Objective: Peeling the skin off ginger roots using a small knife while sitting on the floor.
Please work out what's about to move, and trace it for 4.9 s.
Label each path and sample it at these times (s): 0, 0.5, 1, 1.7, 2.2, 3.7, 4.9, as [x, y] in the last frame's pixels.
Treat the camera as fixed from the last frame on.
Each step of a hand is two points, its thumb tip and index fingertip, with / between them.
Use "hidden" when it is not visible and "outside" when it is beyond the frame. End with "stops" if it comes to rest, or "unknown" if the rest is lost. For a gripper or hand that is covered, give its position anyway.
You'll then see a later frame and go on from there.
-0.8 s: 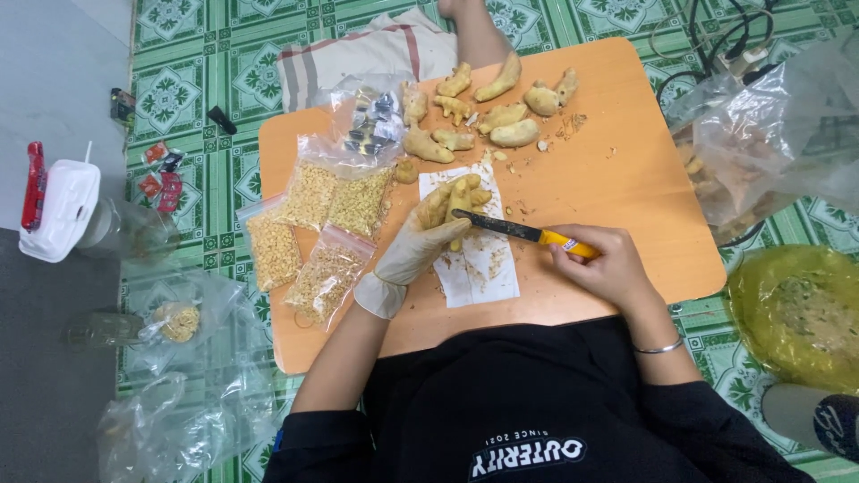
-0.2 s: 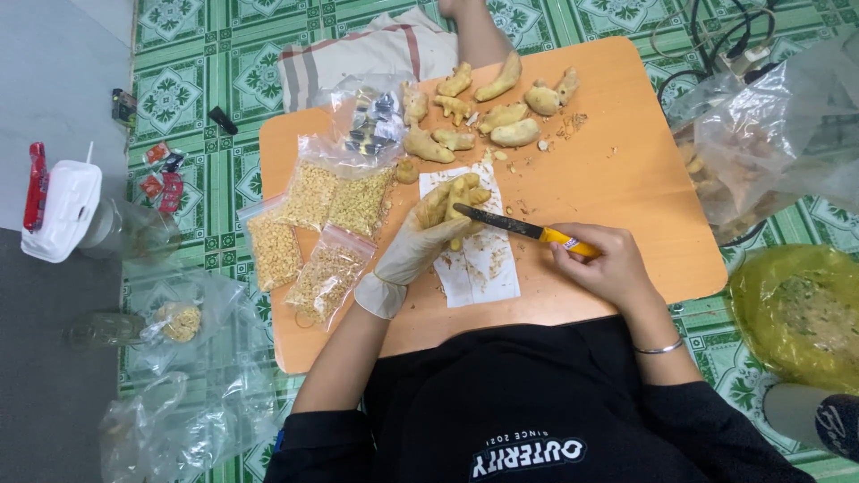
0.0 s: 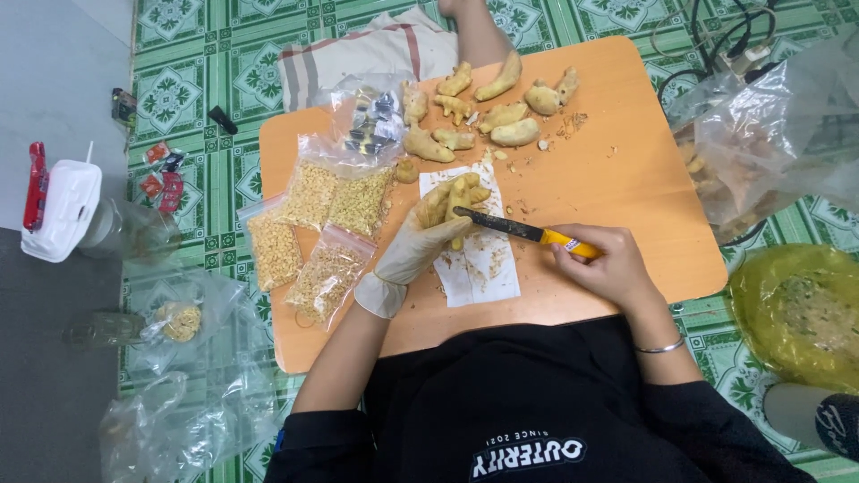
small knife with yellow handle: [528, 232] [528, 234] [526, 233] [523, 227] [525, 212] [527, 232] [526, 231]
right hand: [559, 247]/[554, 234] [558, 249]/[550, 236] [557, 248]/[551, 233] [550, 244]/[548, 228] [555, 232]/[550, 215] [557, 245]/[554, 231] [557, 245]/[555, 231]

